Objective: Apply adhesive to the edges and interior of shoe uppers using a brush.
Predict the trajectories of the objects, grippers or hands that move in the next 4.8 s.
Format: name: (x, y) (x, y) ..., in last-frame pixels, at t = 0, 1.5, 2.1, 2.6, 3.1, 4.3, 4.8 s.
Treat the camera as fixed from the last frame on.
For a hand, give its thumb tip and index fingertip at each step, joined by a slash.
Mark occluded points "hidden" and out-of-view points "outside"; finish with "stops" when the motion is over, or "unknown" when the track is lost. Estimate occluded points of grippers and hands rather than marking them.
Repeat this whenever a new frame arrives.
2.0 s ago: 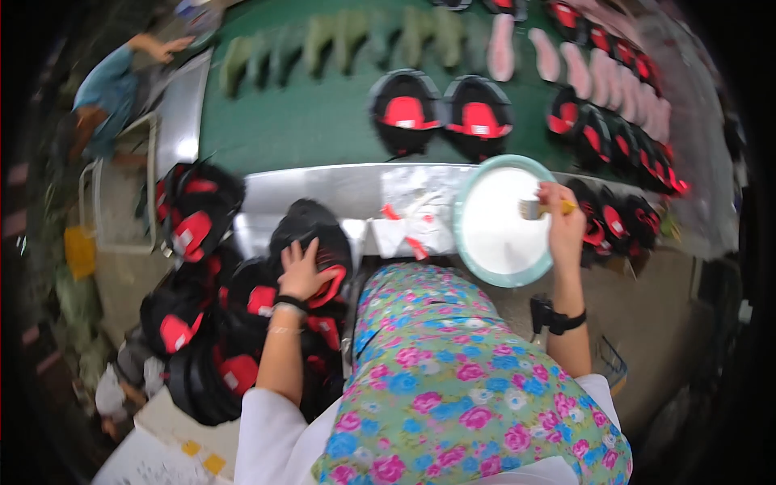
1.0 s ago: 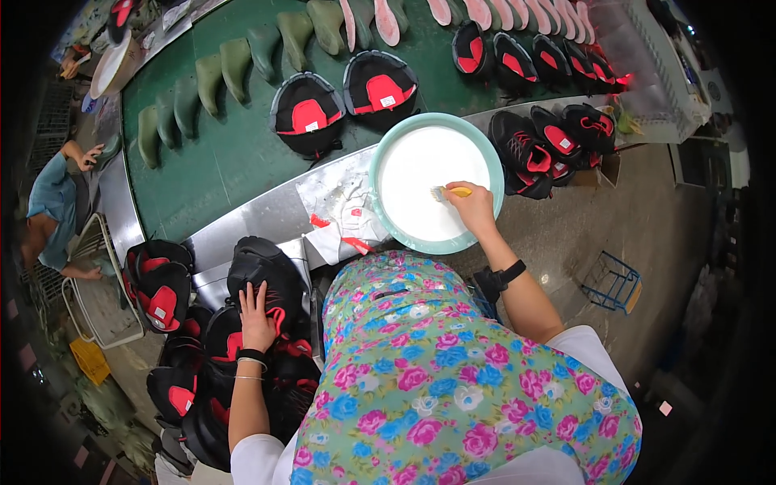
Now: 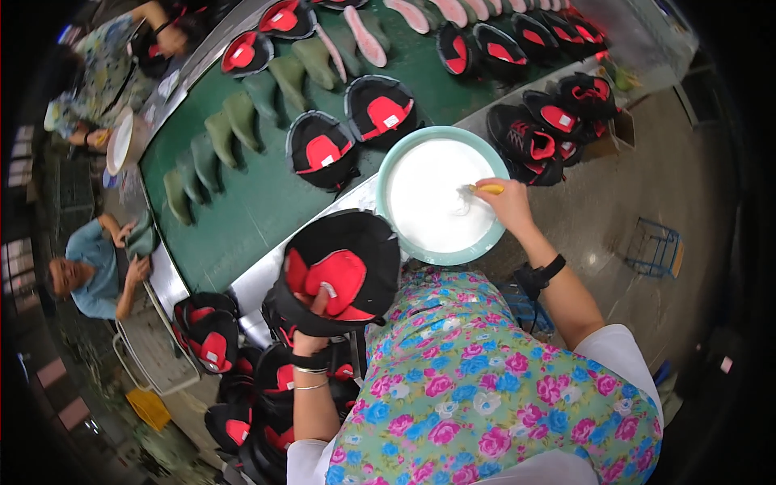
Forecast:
yellow-handled glue brush: (480, 190) (470, 227) (339, 276) (420, 225) (414, 221) (333, 240) (418, 216)
black shoe upper with red lining: (338, 272) (360, 241) (390, 309) (371, 286) (259, 194) (282, 181) (282, 181)
left hand: (325, 289)/(315, 269) (343, 262)/(329, 240) (354, 284)/(358, 258) (323, 277)/(342, 267) (271, 217)/(266, 208) (282, 329)/(267, 305) (258, 349)/(246, 336)
right hand: (477, 192)/(480, 185) (472, 227)/(471, 222) (352, 291)/(337, 279) (416, 212)/(428, 220) (413, 205)/(417, 210) (314, 236)/(324, 241) (415, 217)/(422, 212)

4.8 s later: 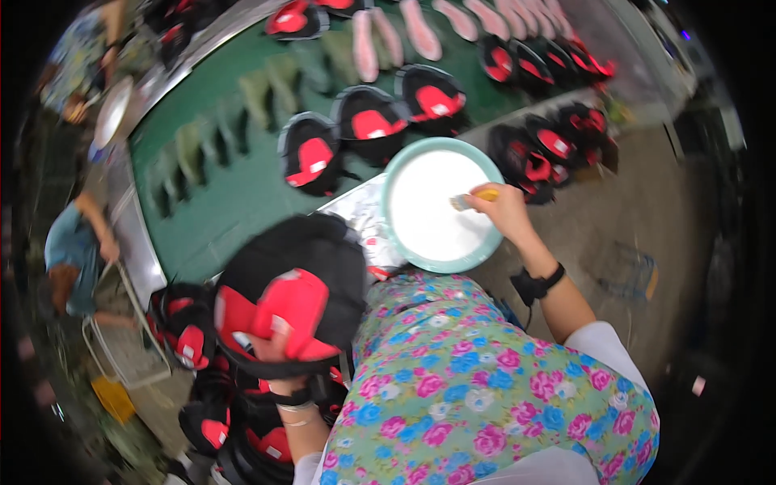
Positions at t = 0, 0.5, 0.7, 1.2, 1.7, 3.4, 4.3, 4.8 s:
yellow-handled glue brush: (473, 199) (465, 215) (474, 206) (480, 223) (457, 286) (410, 200) (334, 227) (335, 240)
black shoe upper with red lining: (291, 295) (369, 304) (388, 278) (378, 264) (363, 260) (249, 240) (268, 183) (268, 183)
black shoe upper with red lining: hidden (271, 308) (271, 308) (271, 308) (271, 308) (271, 308) (265, 324) (259, 329)
left hand: (282, 333)/(264, 318) (353, 334)/(352, 314) (373, 286)/(358, 254) (357, 280)/(343, 249) (337, 285)/(330, 265) (238, 264)/(241, 251) (265, 330)/(242, 335) (280, 345)/(272, 319)
right hand: (471, 199)/(475, 196) (462, 218)/(464, 212) (474, 216)/(474, 204) (476, 223)/(479, 219) (460, 283)/(462, 277) (406, 185)/(412, 193) (316, 211)/(323, 222) (313, 223)/(320, 232)

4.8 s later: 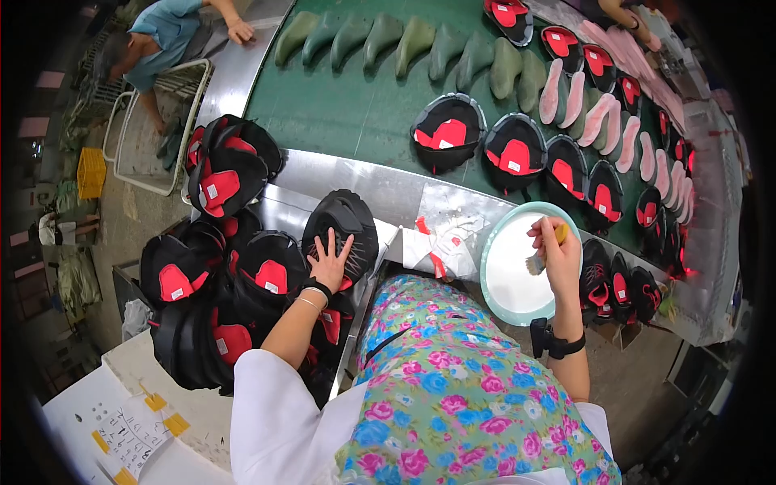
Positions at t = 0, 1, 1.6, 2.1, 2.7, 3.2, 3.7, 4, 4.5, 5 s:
yellow-handled glue brush: (548, 246) (539, 277) (557, 286) (552, 313) (544, 322) (521, 285) (523, 251) (521, 259) (464, 199) (506, 215)
black shoe upper with red lining: (339, 238) (422, 310) (498, 293) (499, 276) (481, 245) (444, 286) (465, 296) (458, 286) (413, 255) (358, 143)
left hand: (334, 266)/(352, 237) (410, 320)/(419, 302) (484, 291)/(485, 269) (466, 273)/(473, 243) (434, 254)/(443, 227) (421, 252)/(429, 238) (429, 255)/(445, 270) (407, 232)/(435, 234) (374, 222)/(395, 218) (339, 159)/(348, 152)
right hand: (547, 221)/(537, 229) (537, 277)/(539, 276) (554, 295)/(557, 284) (553, 310)/(553, 313) (543, 321)/(543, 320) (530, 298)/(530, 279) (526, 249)/(524, 249) (524, 246)/(522, 258) (464, 206)/(463, 197) (513, 206)/(511, 213)

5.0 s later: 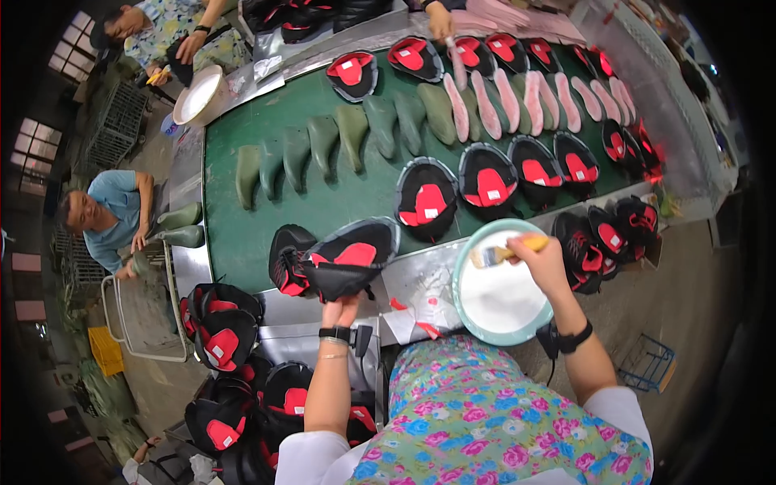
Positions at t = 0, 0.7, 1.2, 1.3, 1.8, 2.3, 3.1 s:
yellow-handled glue brush: (509, 251) (471, 271) (417, 317) (423, 330) (445, 349) (520, 299) (493, 305)
black shoe upper with red lining: (349, 257) (361, 202) stops
black shoe upper with red lining: (290, 258) (291, 255) (373, 272) (386, 278) (386, 280) (399, 383) (424, 348)
left hand: (338, 278)/(343, 267) (309, 276)/(289, 254) (337, 331)/(366, 303) (322, 333)/(367, 304) (385, 322)/(367, 303) (384, 401)/(390, 385) (419, 347)/(425, 332)
right hand: (512, 240)/(512, 246) (462, 251)/(460, 264) (404, 342)/(397, 311) (414, 356)/(403, 324) (430, 351)/(422, 324) (516, 299)/(520, 299) (501, 312)/(502, 302)

